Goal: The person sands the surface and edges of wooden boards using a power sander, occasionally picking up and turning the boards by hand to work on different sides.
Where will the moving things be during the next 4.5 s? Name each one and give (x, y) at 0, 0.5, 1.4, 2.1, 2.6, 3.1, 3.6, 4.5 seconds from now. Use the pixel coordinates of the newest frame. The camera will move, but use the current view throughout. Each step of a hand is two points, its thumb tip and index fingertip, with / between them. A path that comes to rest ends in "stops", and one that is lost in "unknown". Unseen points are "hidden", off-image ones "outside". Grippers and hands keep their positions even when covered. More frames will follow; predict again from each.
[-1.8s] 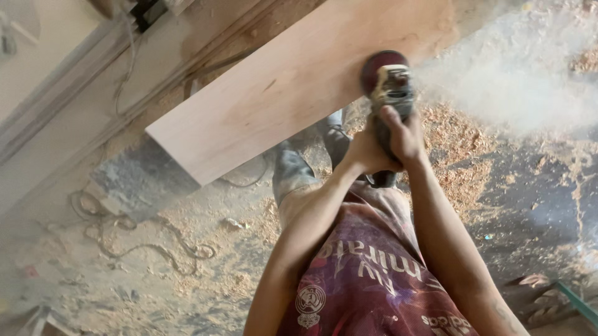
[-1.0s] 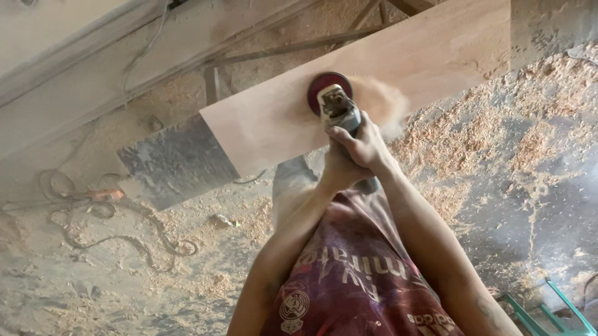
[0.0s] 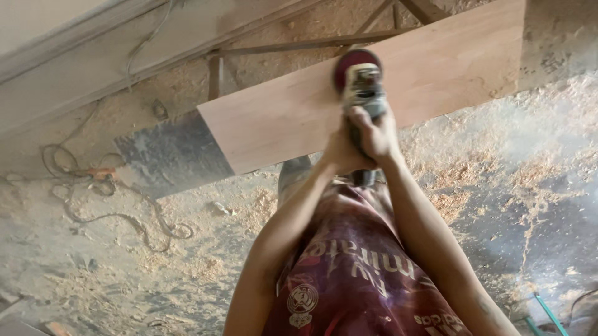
power sander with maroon disc: (363, 98) (275, 119) (404, 98) (388, 106) (423, 100) (468, 82) (341, 128) (384, 123)
left hand: (377, 159)/(362, 117) (321, 166)/(300, 129) (433, 154)/(402, 109) (423, 170)/(396, 121) (446, 158)/(422, 114) (459, 148)/(442, 94) (370, 149)/(371, 145) (421, 158)/(407, 134)
right hand: (357, 112)/(357, 103) (267, 137)/(290, 120) (397, 109)/(408, 96) (388, 124)/(391, 108) (417, 110)/(423, 97) (463, 86)/(457, 81) (350, 137)/(365, 125) (385, 139)/(397, 126)

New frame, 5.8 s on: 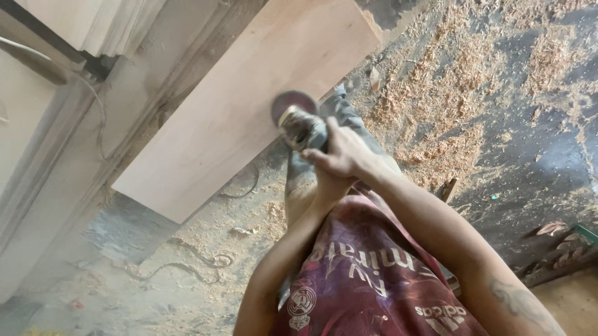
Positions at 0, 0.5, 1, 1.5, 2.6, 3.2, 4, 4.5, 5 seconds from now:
power sander with maroon disc: (307, 133) (387, 95) (389, 90) (385, 82) (337, 75) (335, 80) (431, 46) (307, 82) (342, 59)
left hand: (343, 158)/(342, 140) (425, 141)/(399, 105) (416, 141)/(393, 104) (422, 135)/(396, 97) (375, 127)/(348, 89) (389, 126)/(355, 88) (444, 119)/(416, 65) (366, 118)/(338, 87) (398, 111)/(361, 66)
right hand: (309, 152)/(324, 129) (381, 108)/(392, 83) (388, 107)/(384, 93) (380, 98)/(386, 72) (328, 94)/(345, 62) (327, 100)/(345, 74) (421, 60)/(420, 46) (307, 103)/(330, 76) (334, 79)/(355, 60)

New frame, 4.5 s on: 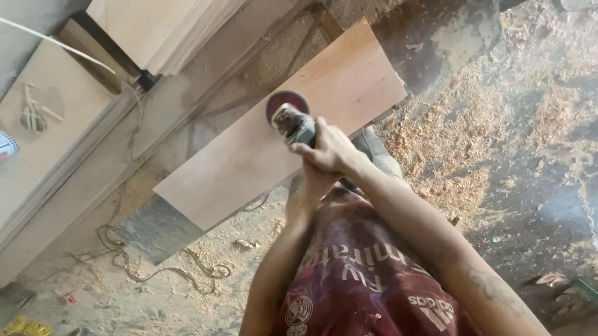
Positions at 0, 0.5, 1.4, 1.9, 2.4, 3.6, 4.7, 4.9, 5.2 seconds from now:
power sander with maroon disc: (298, 129) (326, 111) (377, 83) (264, 127) (320, 94) (316, 99) (386, 95) (426, 90) (422, 119)
left hand: (349, 159)/(326, 133) (374, 153)/(343, 117) (395, 153)/(365, 100) (321, 159)/(294, 128) (365, 145)/(330, 102) (373, 137)/(340, 105) (403, 158)/(386, 119) (365, 137)/(355, 101) (217, 114)/(173, 73)
right hand: (296, 146)/(318, 125) (317, 127)/(338, 113) (366, 94)/(365, 88) (259, 144)/(284, 124) (310, 107)/(333, 92) (315, 117)/(330, 98) (382, 108)/(380, 99) (422, 96)/(422, 83) (406, 127)/(416, 101)

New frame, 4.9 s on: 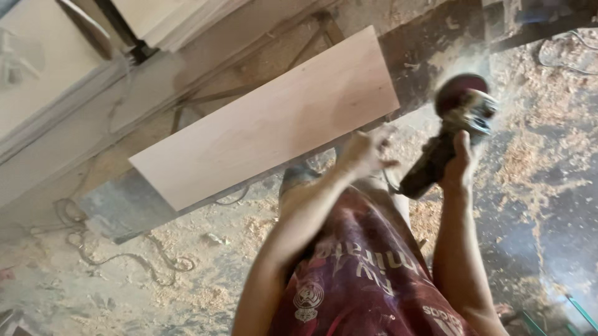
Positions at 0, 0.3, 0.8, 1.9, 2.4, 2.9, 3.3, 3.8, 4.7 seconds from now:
power sander with maroon disc: (460, 131) (456, 155) (461, 164) (455, 166) (387, 206) (368, 192) (291, 196) (205, 217) (259, 211)
long pale wooden board: (271, 124) (271, 124) (258, 76) (344, 92) (303, 116) (281, 127) (269, 137) (254, 149) (270, 148)
left hand: (396, 161)/(393, 126) (252, 107)/(222, 57) (236, 97)/(200, 76) (228, 141)/(224, 133) (234, 159)/(227, 149) (229, 147)/(224, 139) (217, 144)/(218, 140) (217, 142)/(216, 141) (217, 155)/(217, 152)
right hand: (458, 134)/(454, 125) (441, 159)/(451, 138) (441, 165)/(452, 155) (426, 175)/(488, 159) (362, 211)/(414, 192) (347, 206)/(397, 175) (287, 220)/(305, 173) (220, 237)/(196, 194) (265, 232)/(260, 186)

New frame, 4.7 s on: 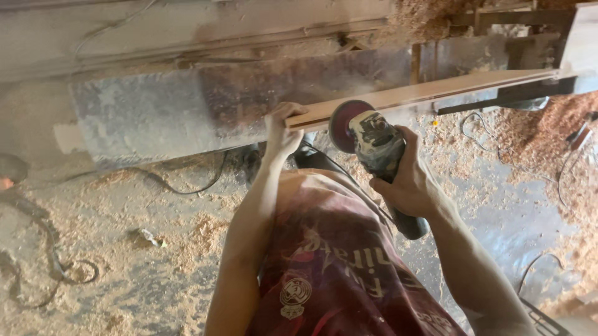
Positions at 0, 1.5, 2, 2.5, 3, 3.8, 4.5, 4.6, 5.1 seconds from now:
power sander with maroon disc: (381, 154) (510, 150) (541, 142) (567, 133) (542, 144) (477, 188) (471, 188) (473, 184) (472, 194)
long pale wooden board: (420, 92) (410, 114) (402, 117) (398, 111) (443, 87) (395, 81) (396, 81) (397, 77) (414, 94)
left hand: (299, 117)/(304, 112) (293, 127)/(292, 127) (298, 124)/(296, 128) (303, 114)/(303, 117) (364, 103)/(369, 89) (364, 96)/(358, 70) (353, 118)/(374, 80) (354, 112)/(371, 80) (369, 111)/(383, 96)
right hand: (375, 179)/(400, 125) (493, 167)/(535, 133) (524, 157)/(572, 132) (552, 140)/(593, 134) (534, 147)/(558, 144) (474, 186)/(486, 190) (468, 186)/(482, 190) (469, 184)/(482, 188) (468, 190)/(480, 195)

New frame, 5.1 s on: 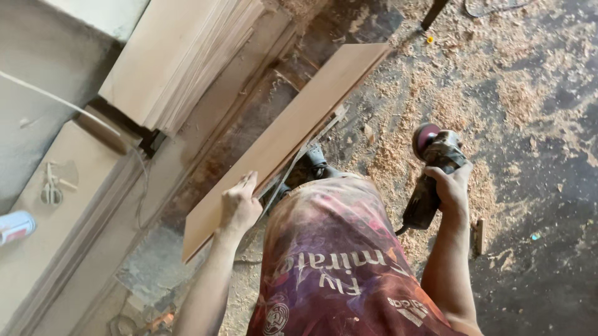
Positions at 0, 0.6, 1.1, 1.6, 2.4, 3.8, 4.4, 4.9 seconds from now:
power sander with maroon disc: (440, 166) (418, 148) (225, 212) (177, 251) (248, 204) (421, 80) (474, 41) (442, 81)
long pale wooden board: (285, 138) (285, 101) (247, 136) (225, 148) (239, 146) (271, 145) (268, 144) (242, 88)
left hand: (248, 193)/(253, 170) (198, 204)/(191, 198) (203, 202)/(192, 203) (195, 200)/(188, 207) (192, 211)/(183, 214) (194, 217)/(184, 224) (188, 214)/(178, 219) (189, 139)/(161, 128)
right hand: (428, 169)/(455, 158) (403, 166)/(444, 130) (241, 234)/(213, 181) (194, 270)/(159, 224) (257, 227)/(240, 173) (409, 108)/(450, 43) (459, 63)/(514, 21) (424, 89)/(468, 62)

